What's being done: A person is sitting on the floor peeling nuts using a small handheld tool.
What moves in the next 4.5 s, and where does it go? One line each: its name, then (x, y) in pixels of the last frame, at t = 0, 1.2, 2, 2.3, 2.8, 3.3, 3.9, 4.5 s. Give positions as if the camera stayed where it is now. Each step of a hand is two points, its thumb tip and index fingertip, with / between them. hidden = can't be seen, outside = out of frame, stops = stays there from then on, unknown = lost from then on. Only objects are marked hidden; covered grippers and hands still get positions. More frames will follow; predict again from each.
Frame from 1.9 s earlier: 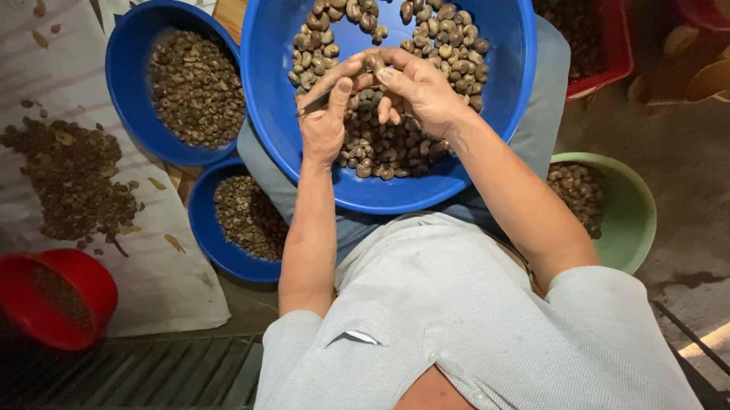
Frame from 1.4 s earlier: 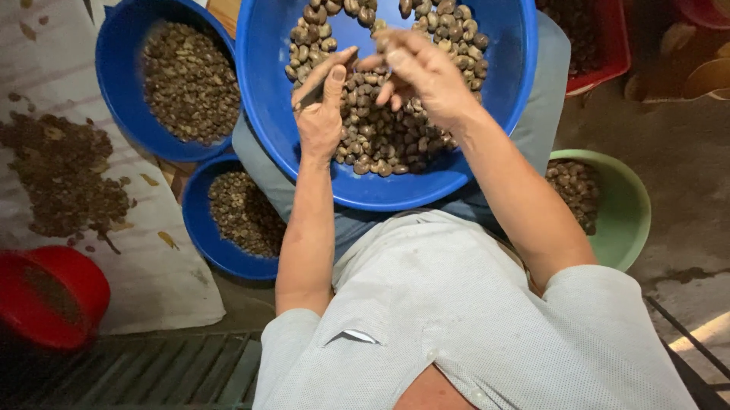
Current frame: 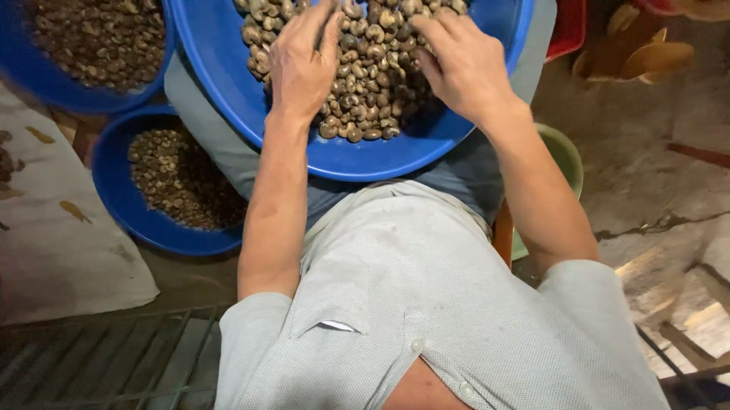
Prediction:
brown cashew nut: hidden (366, 11) (373, 14) (364, 19) (577, 27) hidden hidden hidden
left hand: (339, 19)/outside (352, 30)/(356, 6) (353, 23)/(356, 2) (344, 18)/outside (327, 12)/outside (330, 17)/(327, 1) (343, 22)/outside (338, 25)/(331, 3)
right hand: (426, 49)/(415, 12) (378, 15)/(362, 9) (369, 24)/outside (364, 24)/(367, 2) (559, 42)/(576, 21) (556, 152)/(557, 160) (590, 51)/(614, 29) (410, 22)/(412, 2)

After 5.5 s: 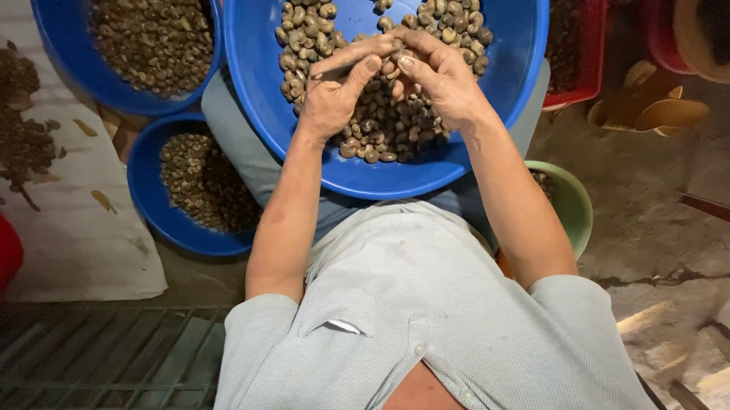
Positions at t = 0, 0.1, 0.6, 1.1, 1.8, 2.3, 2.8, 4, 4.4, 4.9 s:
small dark peeling knife: (336, 73) (339, 75) (342, 76) (335, 73) (350, 73) (337, 81) (345, 89) (347, 85) (338, 83) (333, 89)
left hand: (381, 66)/(390, 51) (382, 66)/(389, 47) (384, 68)/(390, 53) (381, 66)/(389, 48) (389, 64)/(395, 49) (369, 66)/(375, 48) (371, 72)/(370, 55) (363, 72)/(358, 54) (364, 70)/(366, 53) (366, 75)/(373, 60)
right hand: (401, 62)/(389, 35) (400, 61)/(388, 35) (396, 70)/(397, 40) (400, 66)/(390, 38) (401, 61)/(392, 36) (395, 60)/(383, 39) (491, 46)/(500, 18) (405, 74)/(390, 54) (392, 75)/(389, 65) (378, 71)/(376, 56)

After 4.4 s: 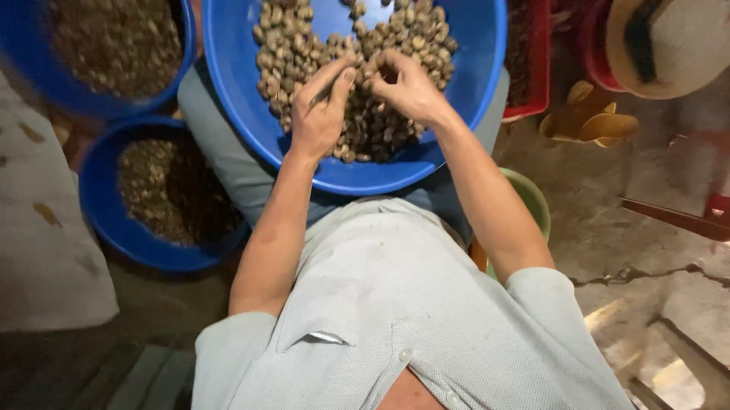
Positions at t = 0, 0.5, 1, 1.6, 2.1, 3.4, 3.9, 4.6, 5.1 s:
small dark peeling knife: (325, 91) (320, 97) (309, 96) (312, 96) (315, 99) (338, 106) (338, 102) (315, 103) (308, 102)
left hand: (351, 79)/(351, 63) (353, 83)/(359, 70) (343, 79)/(352, 67) (347, 82)/(354, 67) (350, 83)/(354, 67) (350, 96)/(345, 81) (349, 92)/(344, 77) (351, 92)/(360, 77) (343, 90)/(352, 74)
right hand: (374, 86)/(371, 76) (363, 80)/(359, 67) (363, 83)/(365, 70) (362, 90)/(372, 69) (390, 76)/(398, 58) (377, 52)/(381, 12) (388, 103)/(375, 89) (372, 83)/(363, 66) (370, 91)/(364, 67)

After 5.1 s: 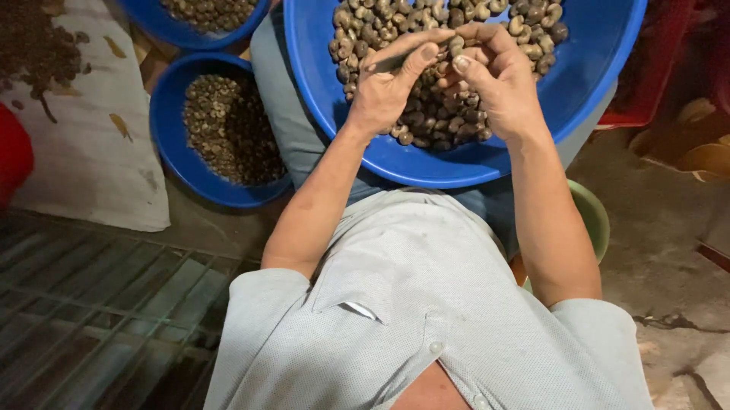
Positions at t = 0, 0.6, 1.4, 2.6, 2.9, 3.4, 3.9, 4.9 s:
small dark peeling knife: (391, 63) (400, 69) (395, 69) (421, 61) (423, 63) (415, 71) (393, 63) (396, 68)
right hand: (462, 62)/(462, 32) (456, 64)/(464, 36) (474, 61)/(469, 38) (481, 63)/(479, 35) (437, 56)/(430, 45) (451, 45)/(447, 20) (454, 48)/(462, 6) (458, 40)/(444, 26)

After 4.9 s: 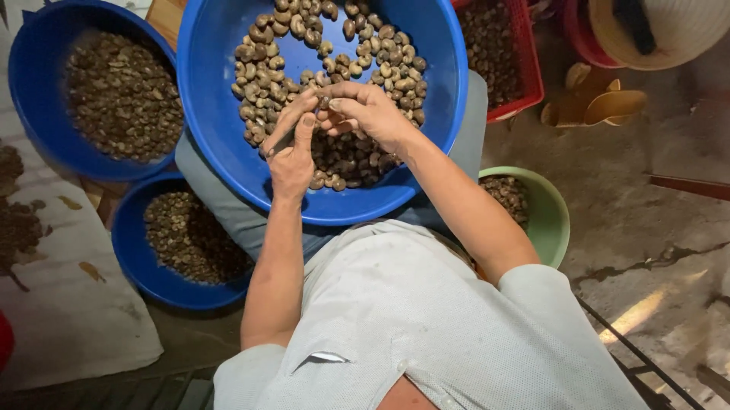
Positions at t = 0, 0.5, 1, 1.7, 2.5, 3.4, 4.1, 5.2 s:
small dark peeling knife: (284, 141) (287, 140) (292, 140) (310, 134) (317, 134) (310, 152) (304, 148) (298, 148)
left hand: (304, 114)/(314, 95) (305, 117)/(314, 97) (315, 118)/(317, 102) (329, 121)/(327, 107) (328, 121)/(328, 106) (342, 134)/(353, 120) (332, 131)/(345, 117) (335, 136)/(341, 122)
right hand: (333, 101)/(319, 93) (336, 100)/(318, 90) (350, 92)/(330, 89) (510, 183)/(517, 185) (371, 142)/(361, 126) (366, 127)/(355, 113) (365, 126)/(362, 119) (362, 128)/(356, 113)

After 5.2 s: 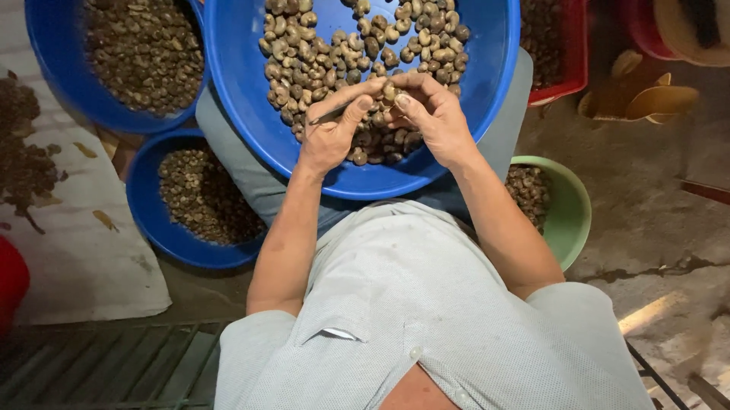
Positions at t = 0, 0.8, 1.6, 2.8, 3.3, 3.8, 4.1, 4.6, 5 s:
small dark peeling knife: (332, 115) (342, 118) (344, 119) (352, 109) (357, 99) (348, 97) (332, 103) stops
left hand: (373, 106)/(380, 90) (381, 111)/(386, 87) (382, 110)/(388, 91) (373, 95)/(371, 80) (367, 84)/(377, 66) (365, 80)/(373, 65) (363, 81)/(380, 69) (362, 86)/(378, 69) (361, 89)/(376, 71)
right hand: (402, 100)/(395, 83) (399, 104)/(394, 84) (400, 104)/(393, 81) (558, 141)/(574, 123) (390, 120)/(384, 100) (382, 113)/(386, 92) (402, 79)/(398, 55) (395, 81)/(392, 56) (393, 88)/(389, 63)

